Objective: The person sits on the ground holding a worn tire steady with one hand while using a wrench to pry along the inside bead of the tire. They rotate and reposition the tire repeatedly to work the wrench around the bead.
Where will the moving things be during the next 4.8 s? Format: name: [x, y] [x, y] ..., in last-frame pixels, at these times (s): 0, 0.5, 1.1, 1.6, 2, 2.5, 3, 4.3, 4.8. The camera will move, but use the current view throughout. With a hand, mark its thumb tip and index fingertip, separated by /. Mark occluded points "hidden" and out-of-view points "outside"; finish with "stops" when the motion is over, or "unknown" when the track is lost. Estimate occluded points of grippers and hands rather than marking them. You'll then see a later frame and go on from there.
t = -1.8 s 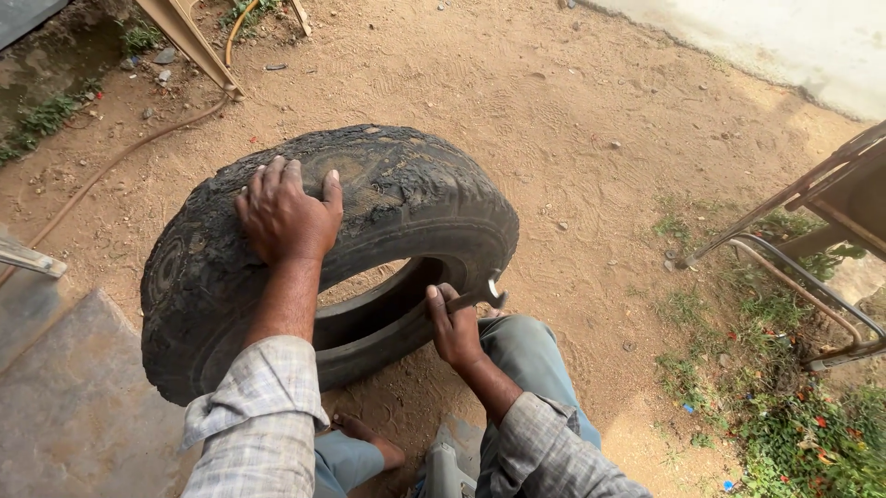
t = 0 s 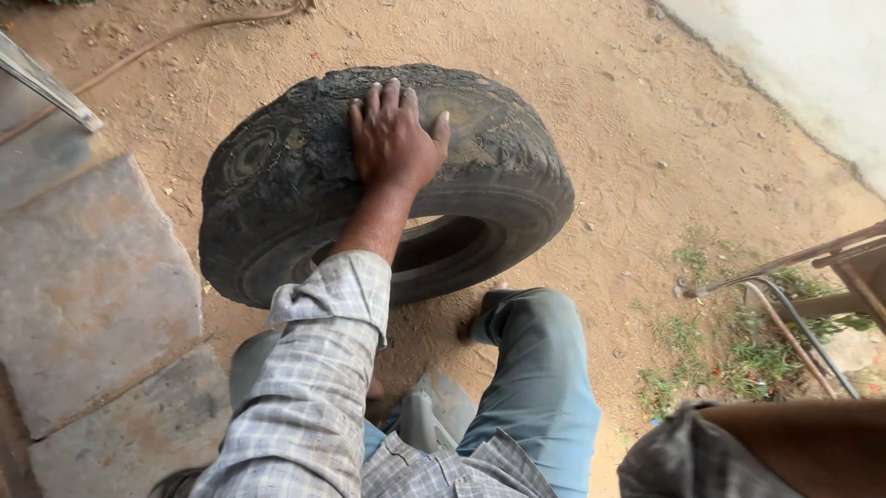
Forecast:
worn black tire: [401, 194] [409, 190] [417, 187] [415, 190] [416, 189] [416, 188] [411, 192] [420, 186] [426, 190]
steel open-end wrench: hidden [544, 283] [537, 241] [557, 285] [520, 233] [549, 261] [505, 229] [544, 227] [582, 280]
left hand: [442, 114]/[404, 89] [430, 114]/[395, 93] [430, 110]/[396, 92] [425, 114]/[392, 96] [424, 114]/[391, 97] [427, 113]/[393, 95] [421, 112]/[387, 96] stops
right hand: [853, 311]/[864, 295] [499, 260]/[487, 279] [495, 247]/[487, 272] [515, 243]/[493, 249] [488, 251]/[484, 270] [501, 249]/[494, 268] [485, 255]/[483, 273] [508, 242]/[498, 263] [547, 241]/[524, 253]

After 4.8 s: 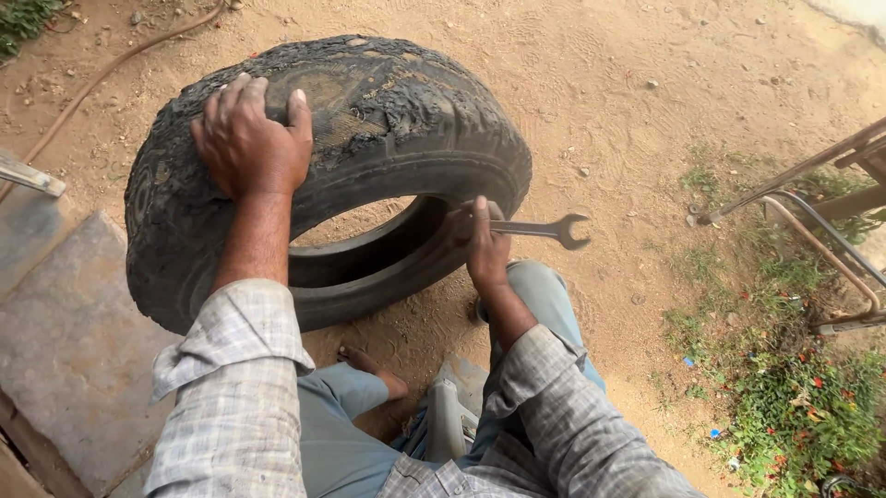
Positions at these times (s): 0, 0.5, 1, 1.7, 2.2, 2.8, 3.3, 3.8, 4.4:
steel open-end wrench: [529, 230] [531, 204] [500, 198] [609, 223] [628, 295] [476, 268] [467, 183] [517, 223] [518, 164]
left hand: [292, 94]/[260, 85] [290, 88]/[257, 79] [291, 92]/[256, 82] [302, 82]/[264, 69] [322, 75]/[283, 62] [336, 79]/[296, 63] [338, 76]/[299, 62] [325, 81]/[292, 72] [301, 113]/[267, 98]
right hand: [481, 198]/[464, 214] [471, 204]/[463, 226] [468, 203]/[460, 224] [524, 188]/[496, 191] [521, 202]/[509, 233] [419, 208]/[418, 226] [434, 207]/[436, 231] [463, 211]/[455, 229] [490, 176]/[492, 190]

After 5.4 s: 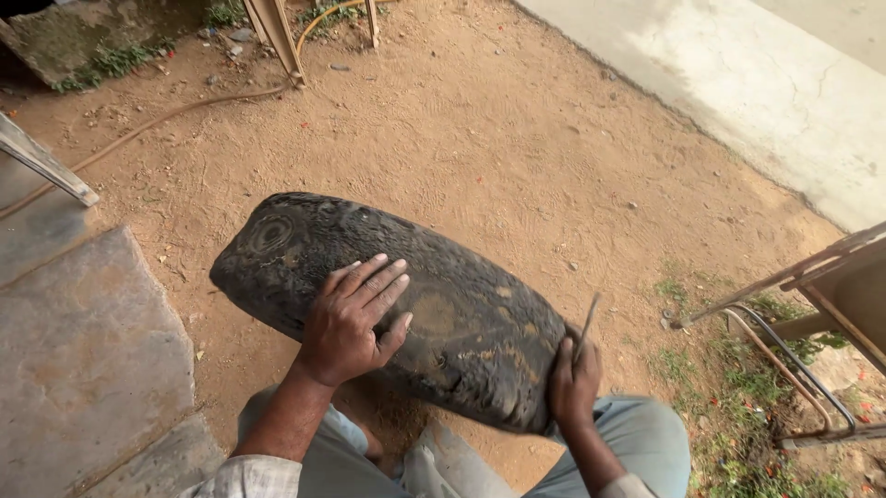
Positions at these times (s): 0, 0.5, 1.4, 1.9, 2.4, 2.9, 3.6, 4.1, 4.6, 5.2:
worn black tire: [413, 315] [447, 292] [429, 157] [391, 184] [347, 247] [334, 257] [401, 309] [453, 296] [420, 236] [408, 199]
steel open-end wrench: [584, 332] [544, 356] [575, 124] [498, 70] [359, 189] [306, 309] [567, 237] [600, 364] [537, 229] [503, 233]
left hand: [408, 308]/[399, 271] [421, 173]/[414, 157] [346, 71]/[331, 90] [318, 183]/[284, 189] [197, 354]/[180, 340] [112, 311]/[145, 313] [251, 296]/[203, 294] [387, 166]/[365, 161] [385, 126]/[379, 128] [302, 117]/[297, 132]
right hand: [567, 341]/[568, 328] [533, 359]/[547, 340] [566, 141]/[563, 142] [491, 93]/[484, 89] [403, 197]/[381, 165] [370, 285]/[330, 248] [557, 257]/[549, 251] [580, 364]/[585, 348] [530, 236]/[529, 228] [520, 219]/[528, 192]

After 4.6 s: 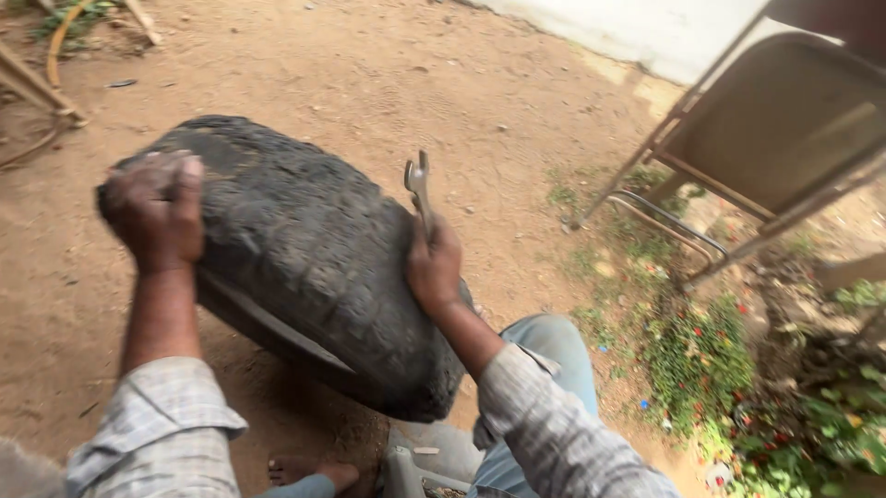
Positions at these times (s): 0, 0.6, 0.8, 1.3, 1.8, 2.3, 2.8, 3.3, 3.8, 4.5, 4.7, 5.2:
worn black tire: [298, 266] [266, 229] [273, 221] [250, 268] [263, 299] [285, 292] [281, 304] [284, 295] [277, 301] [272, 304] [272, 305] [269, 312]
steel open-end wrench: [422, 205] [388, 224] [386, 152] [329, 166] [311, 333] [317, 380] [329, 373] [317, 334] [385, 364] [410, 389] [333, 337] [424, 386]
left hand: [188, 159]/[189, 161] [76, 183]/[86, 202] [98, 217]/[96, 230] [87, 350]/[61, 348] [57, 428]/[32, 434] [140, 348]/[62, 368] [191, 298]/[97, 283] [184, 306]/[98, 290] [143, 331]/[58, 318] [131, 351]/[47, 342] [133, 351]/[49, 340] [180, 276]/[67, 291]
right hand: [417, 217]/[414, 206] [400, 202]/[395, 170] [391, 160]/[379, 128] [324, 170]/[305, 143] [319, 276]/[298, 245] [324, 383]/[326, 371] [318, 373]/[335, 378] [339, 348]/[350, 350] [333, 346]/[351, 358] [335, 355]/[350, 364] [329, 350]/[350, 360] [354, 344]/[363, 349]

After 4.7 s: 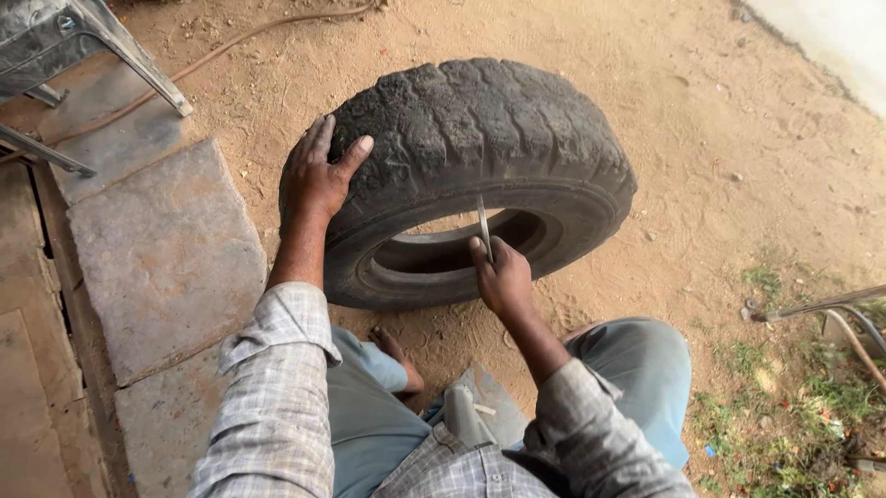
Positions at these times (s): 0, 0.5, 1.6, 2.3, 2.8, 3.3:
steel open-end wrench: [485, 232] [530, 317] [502, 224] [509, 225] [557, 252] [553, 217]
left hand: [371, 146]/[327, 116] [424, 115]/[354, 91] [429, 114]/[365, 82] [446, 119]/[388, 86] [440, 114]/[381, 83] [429, 113]/[369, 83]
right hand: [478, 238]/[483, 260] [500, 244]/[498, 258] [491, 243]/[493, 251] [510, 251]/[513, 256] [525, 240]/[524, 236] [516, 244]/[517, 250]

